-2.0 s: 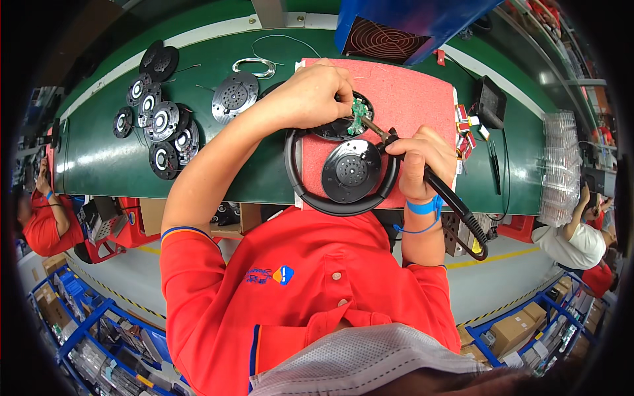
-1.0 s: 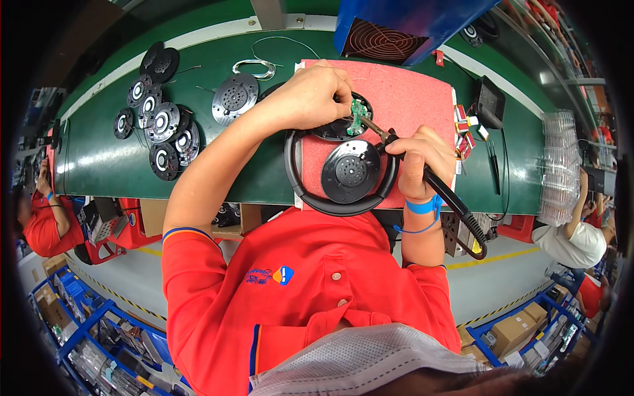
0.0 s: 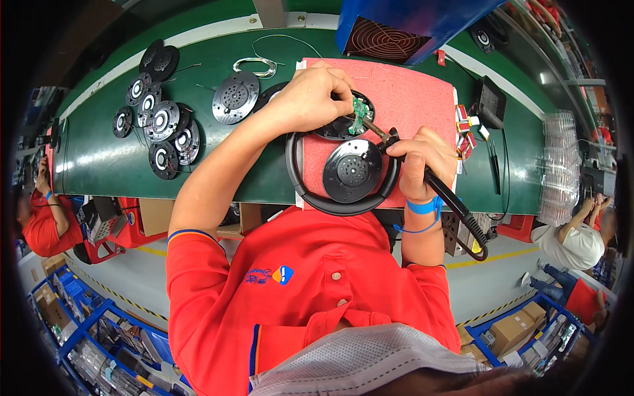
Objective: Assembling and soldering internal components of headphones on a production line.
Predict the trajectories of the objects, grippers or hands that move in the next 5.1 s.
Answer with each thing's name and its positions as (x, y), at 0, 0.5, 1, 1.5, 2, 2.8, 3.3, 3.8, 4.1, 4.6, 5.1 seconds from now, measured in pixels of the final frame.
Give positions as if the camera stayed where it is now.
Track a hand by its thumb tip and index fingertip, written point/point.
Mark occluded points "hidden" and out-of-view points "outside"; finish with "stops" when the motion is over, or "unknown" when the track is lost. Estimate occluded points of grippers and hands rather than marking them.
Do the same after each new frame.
soldering iron: (402, 150) (402, 150) (400, 149) (400, 149) (400, 149) (400, 150) (403, 150) (507, 68) hidden hidden hidden
black headphones with open earcup: (343, 158) (343, 158) (343, 158) (343, 158) (343, 158) (343, 158) (343, 158) (350, 153) (338, 152) (180, 11) outside
left hand: (347, 109)/(345, 109) (346, 112)/(346, 109) (345, 112)/(344, 106) (344, 112)/(344, 106) (344, 111)/(344, 105) (344, 114)/(342, 109) (344, 113)/(341, 108) (302, 145)/(297, 112) (294, 162)/(281, 115) (152, 28)/(151, 8) (207, 9)/outside
right hand: (411, 149)/(397, 149) (409, 148)/(395, 146) (405, 146)/(394, 146) (405, 146)/(394, 146) (405, 147)/(394, 147) (403, 150)/(393, 149) (417, 155)/(401, 151) (490, 54)/(496, 48) (421, 22)/(420, 11) (418, 25)/(411, 8) (456, 31)/(452, 14)

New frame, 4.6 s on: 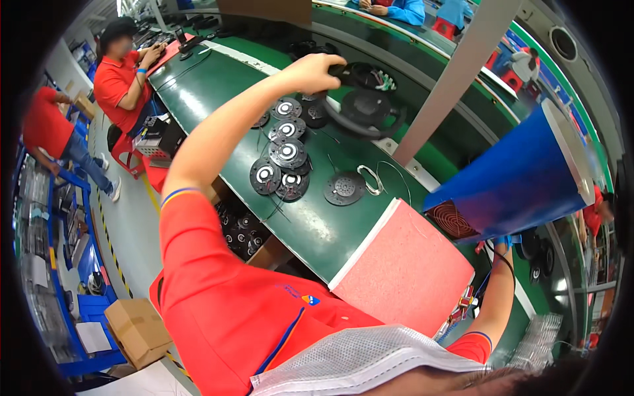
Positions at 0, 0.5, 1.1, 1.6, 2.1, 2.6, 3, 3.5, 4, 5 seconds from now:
soldering iron: hidden hidden (487, 309) (439, 297) (421, 316) (447, 310) (484, 321) (460, 307) (466, 302) (437, 298)
black headphones with open earcup: (365, 101) (439, 148) (439, 148) (439, 148) (439, 148) (439, 148) (439, 148) (439, 148) (439, 148) hidden
black headphones with open earcup: hidden hidden (436, 333) (400, 288) (394, 277) stops
round speaker driver plate: (345, 188) (345, 188) (345, 188) (345, 188) (345, 188) (347, 195) (339, 181) (337, 201) stops
short piece of solder wire: hidden hidden hidden hidden hidden hidden hidden hidden (380, 191) (409, 245)
left hand: (335, 84)/(343, 66) (365, 102)/(371, 91) (399, 318)/(419, 293) (372, 249)/(373, 239) (395, 268)/(404, 257) (347, 213)/(344, 178) (342, 183)/(341, 183) (326, 209)/(343, 203) (381, 187)/(391, 184) (401, 240)/(405, 238)
right hand: (479, 212)/(482, 197) (502, 228)/(507, 213) (466, 327)/(473, 326) (414, 308)/(426, 304) (374, 330)/(405, 319) (416, 312)/(435, 309) (479, 311)/(480, 308) (467, 304)/(470, 292) (454, 305)/(455, 296) (445, 295)/(437, 293)

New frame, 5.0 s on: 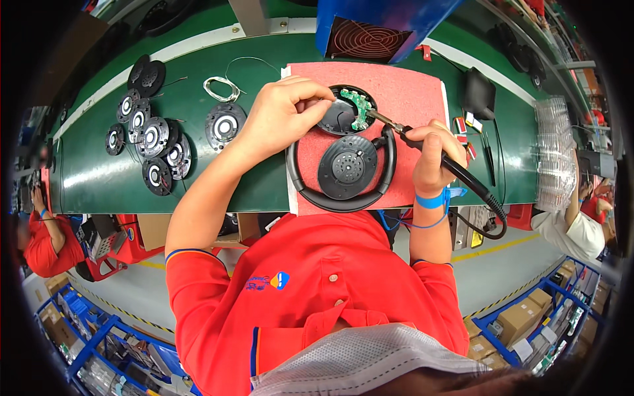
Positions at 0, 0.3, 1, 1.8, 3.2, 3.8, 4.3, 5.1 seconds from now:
soldering iron: (418, 141) (411, 140) (406, 140) (414, 136) (449, 118) (439, 115) (447, 115) (460, 115)
round speaker driver plate: (226, 127) (226, 127) (226, 127) (226, 127) (304, 177) (313, 170) stops
left hand: (325, 105)/(328, 98) (330, 108)/(332, 102) (334, 111)/(340, 106) (316, 84)/(318, 75) (319, 153)/(328, 158) (342, 154)/(346, 155) (341, 156)/(347, 155) (337, 153)/(342, 154)
right hand: (426, 131)/(415, 134) (416, 131)/(408, 134) (407, 130)/(402, 135) (421, 130)/(411, 129) (470, 114)/(456, 97) (440, 126)/(448, 109) (454, 124)/(456, 103) (486, 116)/(458, 96)

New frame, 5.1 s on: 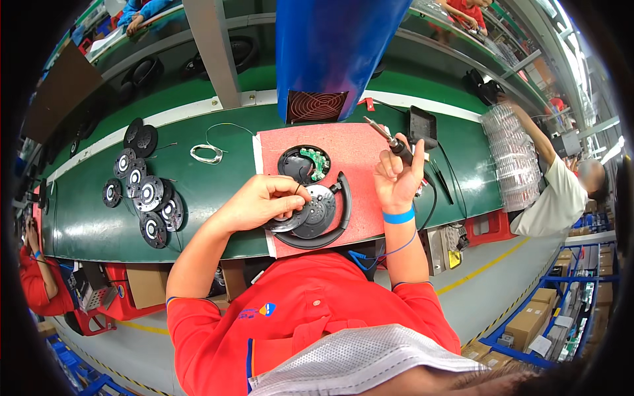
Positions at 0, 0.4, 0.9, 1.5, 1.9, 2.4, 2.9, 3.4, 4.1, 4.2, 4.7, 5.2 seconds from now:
soldering iron: (401, 150) (391, 179) (412, 199) (410, 207) (411, 210) (415, 222) (412, 221) (411, 228) (407, 220) (407, 220) (412, 232) (412, 242)
black tweezers: (442, 180) (442, 180) (442, 180) (443, 178) (443, 210) (431, 214) (422, 213) (419, 219) (449, 204) (447, 203) (450, 210) (440, 210)
left hand: (302, 201)/(307, 202) (366, 238)/(375, 215) (409, 202)/(418, 207) (406, 210)/(415, 213) (408, 214)/(415, 216) (413, 221)/(420, 224) (414, 216)/(417, 221) (408, 215)/(416, 233) (411, 220)/(410, 216) (412, 224)/(410, 216) (412, 224)/(419, 232) (410, 227)/(420, 247)
right hand: (424, 144)/(396, 134) (406, 194)/(395, 157) (391, 292)/(384, 267) (443, 186)/(448, 188) (446, 220)/(441, 213) (436, 221)/(427, 218) (428, 219)/(426, 225) (422, 223)/(416, 232) (451, 212)/(446, 219) (449, 211)/(445, 219) (451, 213)/(445, 222) (441, 210)/(431, 218)

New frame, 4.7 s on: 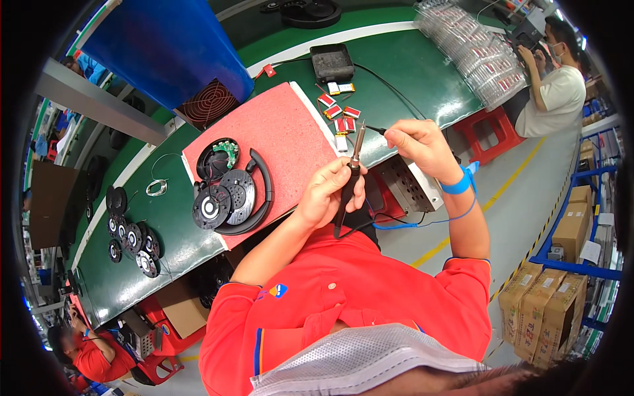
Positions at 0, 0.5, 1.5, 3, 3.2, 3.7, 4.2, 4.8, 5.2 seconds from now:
soldering iron: (352, 174) (353, 184) (350, 169) (365, 146) (363, 148) (360, 150) (355, 149) (353, 153) (347, 158)
black tweezers: (382, 131) (375, 136) (365, 154) (409, 109) (409, 109) (409, 109) (406, 105) (390, 122) (372, 136)
left hand: (344, 166)/(362, 171) (342, 169)/(366, 187) (336, 151)/(364, 169) (356, 131)/(358, 126) (349, 133)/(357, 127) (355, 137)/(363, 129) (359, 158)/(372, 158) (350, 157)/(374, 161) (341, 159)/(369, 166)
right hand: (388, 133)/(390, 147) (378, 135)/(376, 148) (368, 156)/(359, 153) (365, 167)/(369, 147) (365, 171)/(366, 150) (364, 174)/(362, 154) (410, 106)/(417, 100) (394, 122)/(390, 116) (376, 143)/(369, 139)

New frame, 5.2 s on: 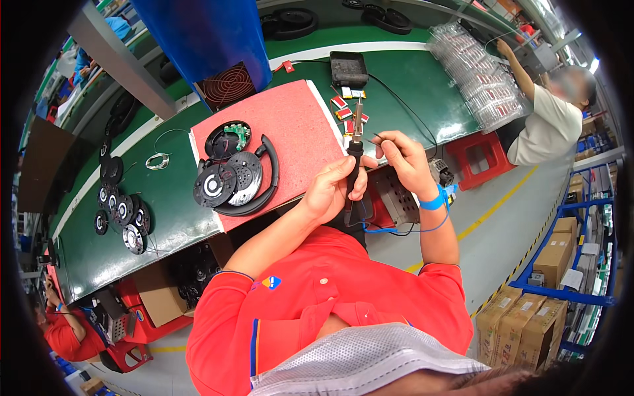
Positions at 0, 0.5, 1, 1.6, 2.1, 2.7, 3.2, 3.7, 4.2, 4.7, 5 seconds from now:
soldering iron: (355, 155) (355, 156) (358, 163) (351, 134) (379, 160) (357, 148) (383, 165) (379, 152) (371, 149) (311, 149) (283, 130)
black headphones: hidden hidden hidden hidden (132, 103) (132, 103) (235, 42) (98, 102) (85, 236) (78, 224) (78, 224)
round speaker driver plate: (215, 185) (215, 185) (215, 185) (215, 185) (215, 185) (215, 185) (215, 185) (215, 185) (215, 185) (217, 184) (228, 181)
black tweezers: (380, 139) (373, 142) (365, 150) (409, 109) (406, 121) stops
left hand: (349, 156)/(373, 166) (351, 156)/(373, 166) (358, 170)/(369, 178) (357, 140)/(370, 148) (375, 158)/(393, 165) (127, 115)/(125, 108) (215, 51)/(228, 39) (87, 115)/(86, 105) (90, 260)/(85, 252) (201, 214)/(196, 187) (242, 159)/(244, 155)
right hand: (381, 147)/(375, 143) (377, 145)/(369, 138) (374, 154)/(371, 160) (411, 115)/(415, 107) (402, 187)/(402, 153) (351, 144)/(349, 136) (378, 165)/(380, 152) (374, 143)/(372, 131) (360, 143)/(371, 131) (307, 160)/(295, 153) (276, 156)/(267, 139)

